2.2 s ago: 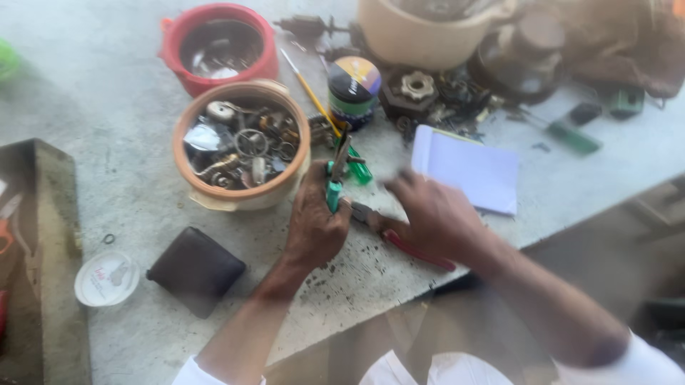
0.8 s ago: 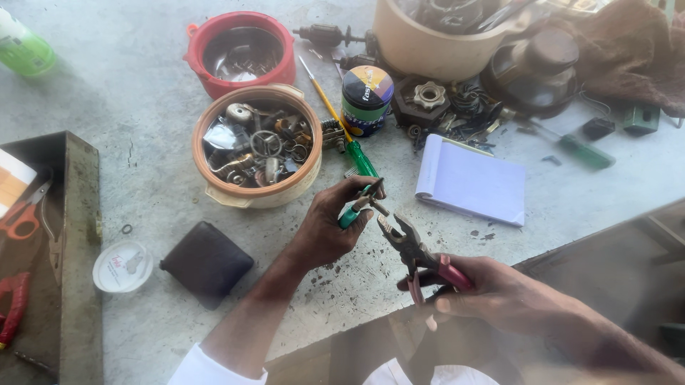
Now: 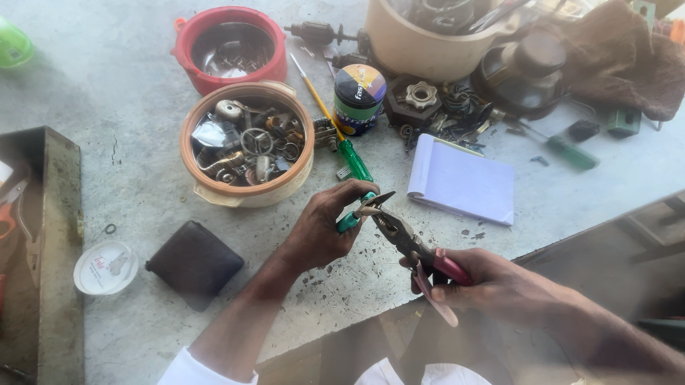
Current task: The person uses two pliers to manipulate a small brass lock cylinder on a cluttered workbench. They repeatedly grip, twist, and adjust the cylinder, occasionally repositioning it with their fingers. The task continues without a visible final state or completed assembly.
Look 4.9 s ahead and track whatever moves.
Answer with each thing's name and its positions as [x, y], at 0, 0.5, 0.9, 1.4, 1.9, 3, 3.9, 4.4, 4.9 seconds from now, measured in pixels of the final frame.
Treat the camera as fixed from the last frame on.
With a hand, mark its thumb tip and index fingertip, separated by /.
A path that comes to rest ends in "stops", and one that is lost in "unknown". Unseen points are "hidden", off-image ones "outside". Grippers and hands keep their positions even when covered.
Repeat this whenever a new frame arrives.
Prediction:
green-handled needle-nose pliers: [360, 213] [343, 224] [326, 195] [314, 189] [311, 185] [305, 204] [301, 213] [291, 192] [272, 197]
red-handled combination pliers: [424, 260] [414, 264] [398, 202] [389, 210] [372, 217] [369, 268] [370, 271] [352, 205] [349, 240]
small brass lock cylinder: [377, 213] [366, 224] [349, 181] [336, 177] [338, 178] [333, 204] [327, 214] [315, 180] [299, 186]
left hand: [367, 218]/[378, 194] [338, 232]/[352, 208] [328, 213]/[329, 191] [320, 203]/[320, 176] [321, 205]/[325, 175] [307, 222]/[320, 197] [296, 225]/[319, 200] [292, 217]/[297, 190] [275, 219]/[283, 189]
right hand: [431, 297]/[429, 297] [418, 307]/[414, 292] [409, 216]/[419, 186] [405, 233]/[381, 188] [395, 259]/[358, 227] [407, 334]/[349, 267] [385, 325]/[344, 265] [362, 227]/[368, 179] [359, 282]/[333, 224]

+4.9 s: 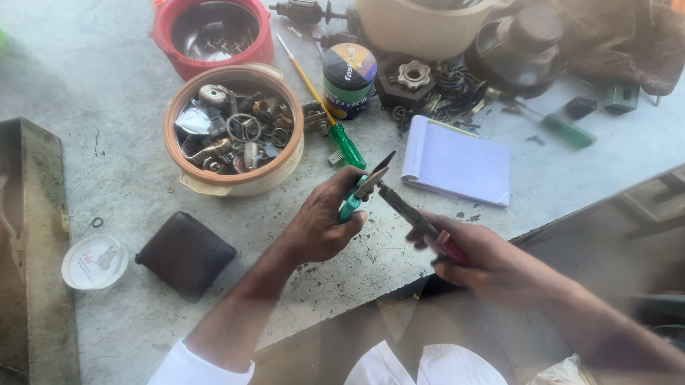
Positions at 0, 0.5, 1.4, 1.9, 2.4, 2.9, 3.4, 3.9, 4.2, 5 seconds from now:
green-handled needle-nose pliers: [356, 196] [356, 209] [354, 213] [362, 203] [371, 196] [379, 180] [378, 155] [365, 140] [371, 149] [381, 166]
red-handled combination pliers: [431, 232] [431, 259] [431, 265] [440, 254] [445, 245] [451, 210] [443, 149] [435, 148] [449, 183] [456, 194]
small brass lock cylinder: [380, 185] [381, 211] [378, 217] [387, 209] [395, 202] [402, 174] [398, 137] [386, 120] [393, 138] [402, 159]
left hand: [361, 216]/[366, 188] [360, 218]/[376, 193] [358, 218]/[376, 195] [364, 209]/[383, 185] [372, 204]/[392, 180] [376, 195]/[390, 167] [385, 182]/[379, 157] [379, 168]/[372, 146] [381, 174]/[384, 146] [382, 183]/[395, 156]
right hand: [440, 268]/[410, 218] [452, 298]/[407, 263] [450, 298]/[403, 263] [458, 286]/[410, 257] [460, 278]/[414, 250] [457, 235]/[438, 220] [469, 163]/[456, 126] [462, 173]/[440, 124] [465, 218]/[435, 204] [465, 226]/[448, 219]

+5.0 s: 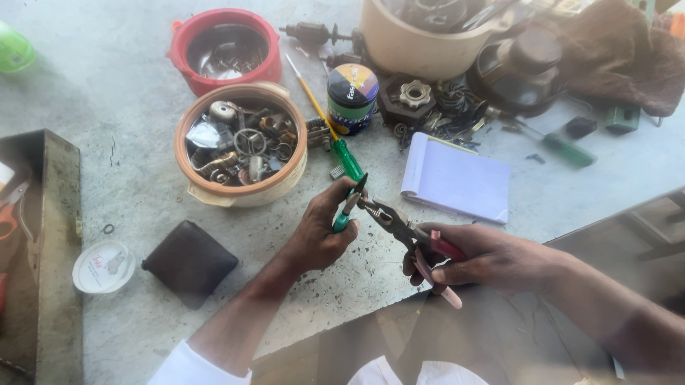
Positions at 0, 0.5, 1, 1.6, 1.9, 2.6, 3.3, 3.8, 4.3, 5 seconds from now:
green-handled needle-nose pliers: [348, 209] [360, 226] [366, 236] [376, 235] [373, 225] [364, 208] [378, 222] [382, 223] [374, 210] [368, 200]
red-handled combination pliers: [420, 244] [433, 263] [436, 276] [443, 266] [441, 232] [439, 251] [425, 255] [411, 241] stops
small brass lock cylinder: [367, 203] [380, 224] [388, 233] [397, 229] [395, 213] [384, 193] [401, 214] [400, 215] [395, 201] [388, 190]
left hand: [350, 226]/[362, 199] [357, 240]/[371, 215] [358, 251]/[376, 226] [365, 252]/[380, 225] [370, 246]/[374, 228] [371, 232]/[369, 208] [370, 240]/[374, 216] [367, 240]/[375, 209] [359, 230]/[365, 202] [359, 217]/[363, 190]
right hand: [427, 280]/[412, 270] [436, 295]/[424, 286] [443, 304]/[429, 291] [454, 292]/[442, 283] [465, 242]/[446, 201] [448, 267]/[439, 224] [416, 248]/[422, 208] [412, 247]/[400, 217] [400, 206]/[390, 204] [385, 195]/[378, 189]

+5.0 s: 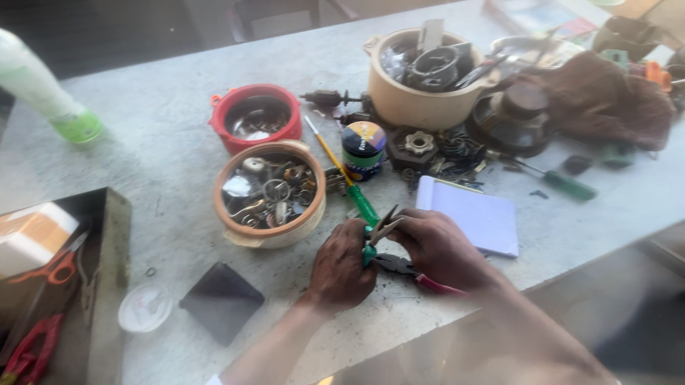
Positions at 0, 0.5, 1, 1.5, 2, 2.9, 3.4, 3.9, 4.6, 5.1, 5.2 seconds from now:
green-handled needle-nose pliers: [372, 242] [361, 231] [370, 236] [353, 222] [363, 225] [361, 228] [350, 226] [356, 236] [348, 234] stops
small brass lock cylinder: [391, 231] [387, 231] [384, 231] hidden hidden hidden hidden [373, 226] [362, 223] [365, 223] [367, 226]
left hand: [364, 258]/[367, 232] [359, 255]/[356, 229] [360, 248]/[364, 225] [354, 244]/[351, 218] [355, 243]/[360, 218] [356, 249]/[355, 226] [347, 250]/[347, 223] [349, 252]/[351, 230] [341, 258]/[343, 232] stops
right hand: [387, 236]/[379, 230] [380, 225]/[376, 213] [387, 230]/[375, 227] [371, 210]/[367, 201] [381, 222]/[368, 218] [377, 222]/[369, 222] [369, 222]/[364, 209] [374, 233]/[367, 230] [362, 228]/[362, 221] [362, 230]/[364, 212] [360, 240]/[365, 213]

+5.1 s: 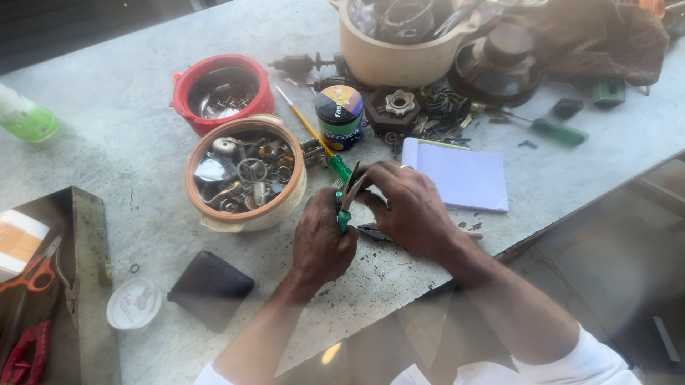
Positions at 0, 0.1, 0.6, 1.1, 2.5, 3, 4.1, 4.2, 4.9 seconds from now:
right hand: [359, 196]/[360, 178] [359, 207]/[360, 178] [360, 200]/[359, 177] [359, 204]/[353, 183] [365, 215]/[362, 186] [387, 209]/[359, 191] [376, 200]/[363, 191] [374, 199]/[360, 190] [383, 195]/[359, 198]

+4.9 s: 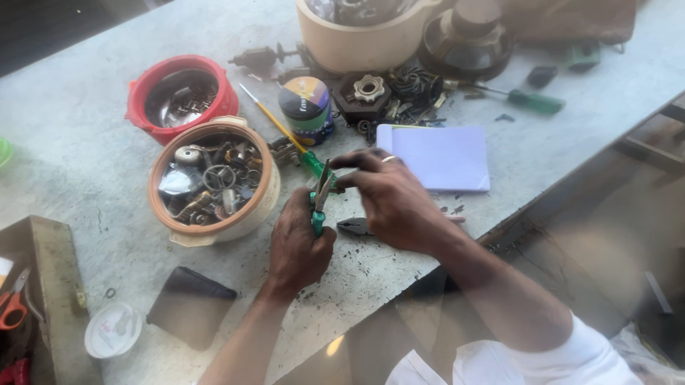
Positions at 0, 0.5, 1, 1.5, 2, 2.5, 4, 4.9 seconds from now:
green-handled needle-nose pliers: [319, 204] [321, 206] [320, 207] [320, 207] [318, 207] [315, 205] [310, 204] [297, 201]
small brass lock cylinder: [337, 189] [339, 191] [338, 191] [334, 191] [332, 189] [327, 186] [323, 185] [310, 180]
right hand: [362, 183]/[337, 189] [364, 192]/[338, 185] [364, 184]/[341, 178] [342, 189]/[341, 194] [339, 186]/[337, 198] [340, 184]/[335, 197] [332, 199]/[332, 181] [354, 203]/[351, 192]

